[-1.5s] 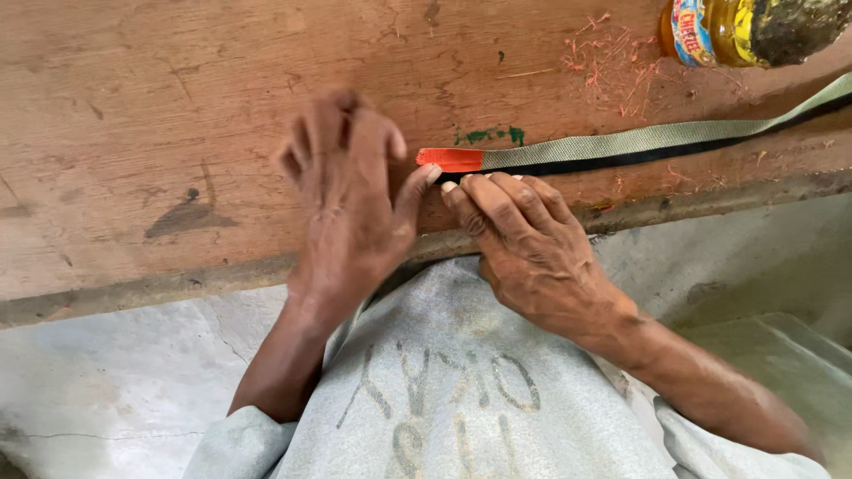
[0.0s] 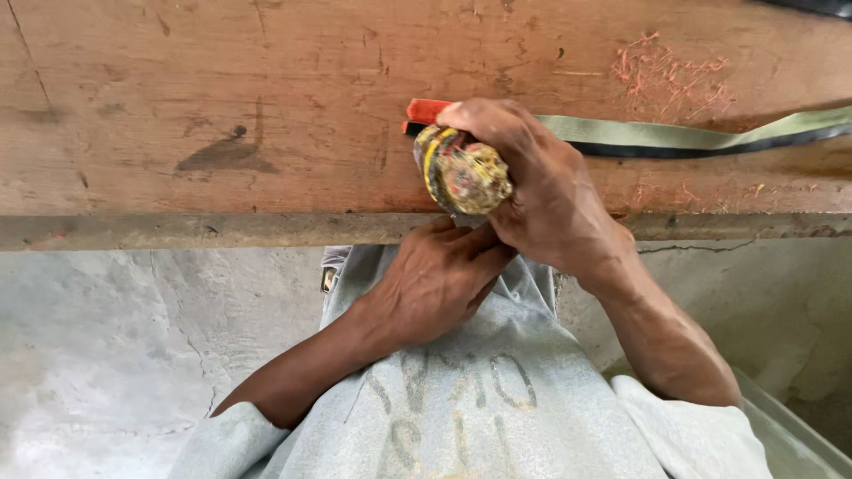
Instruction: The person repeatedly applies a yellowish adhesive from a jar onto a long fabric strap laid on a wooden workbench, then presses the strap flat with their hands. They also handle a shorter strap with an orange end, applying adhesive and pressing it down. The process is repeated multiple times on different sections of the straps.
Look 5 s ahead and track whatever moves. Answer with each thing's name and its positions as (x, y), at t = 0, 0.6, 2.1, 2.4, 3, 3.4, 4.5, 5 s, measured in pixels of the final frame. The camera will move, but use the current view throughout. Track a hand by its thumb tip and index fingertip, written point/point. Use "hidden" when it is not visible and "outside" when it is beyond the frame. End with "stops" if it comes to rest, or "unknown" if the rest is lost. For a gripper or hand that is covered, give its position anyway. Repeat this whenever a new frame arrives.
jar with yellow band and crusted top: (461, 170) (464, 170) (557, 162) (474, 169) (631, 148) (444, 180) (848, 80) (498, 130)
green and black strap with orange end: (632, 138) (632, 138) (672, 106) (668, 92) (552, 122) (584, 86) (554, 97) (520, 51)
left hand: (495, 273)/(511, 252) (552, 278)/(558, 221) (427, 143)/(400, 108) (410, 134)/(399, 127) (318, 99)/(344, 66) (362, 123)/(372, 100) (473, 127)/(494, 98) (368, 102)/(414, 76)
right hand: (463, 187)/(463, 122) (469, 215)/(458, 122) (497, 195)/(572, 104) (450, 193)/(490, 122) (556, 156)/(656, 109) (408, 203)/(456, 123) (742, 97)/outside (443, 175)/(519, 88)

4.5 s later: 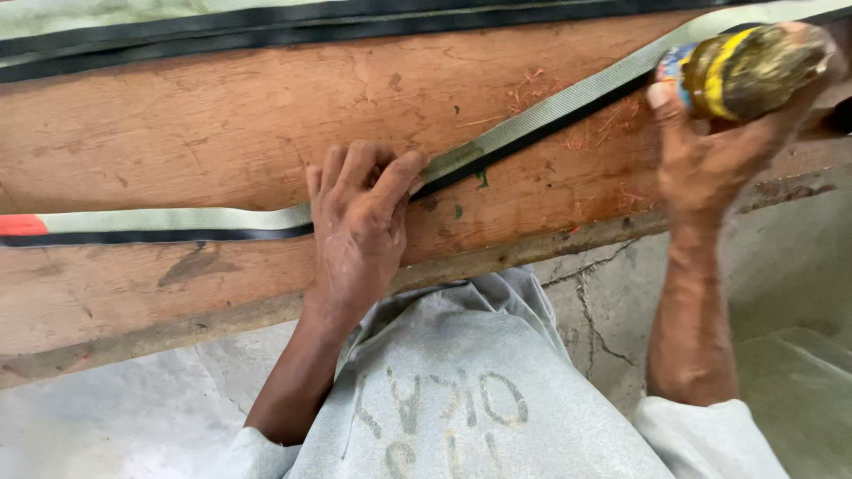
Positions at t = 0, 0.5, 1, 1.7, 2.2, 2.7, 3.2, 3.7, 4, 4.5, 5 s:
jar with yellow band and crusted top: (743, 73) (404, 206) (609, 114) (510, 173) (700, 89) (476, 169) (659, 99) (473, 186) (732, 135) (613, 174) (575, 174)
green and black strap with orange end: (446, 169) (399, 145) (413, 130) (458, 150) (445, 151) (400, 141) (493, 119) (413, 158) (451, 149) (417, 153) (412, 167)
left hand: (411, 186)/(421, 159) (307, 192)/(339, 163) (334, 153)/(343, 140) (391, 172)/(394, 152) (388, 158)/(382, 154) (286, 161)/(321, 122) (428, 144)/(437, 114) (337, 179)/(351, 145) (335, 177)/(344, 163) (119, 169)/(114, 146) (481, 207)/(504, 161)
right hand: (664, 97)/(824, 62) (392, 234)/(422, 161) (550, 135)/(640, 92) (456, 176)/(540, 125) (620, 107)/(737, 62) (435, 186)/(504, 122) (597, 108)/(698, 76) (439, 198)/(499, 141) (653, 143)/(796, 126) (550, 171)/(648, 147) (525, 179)/(611, 150)

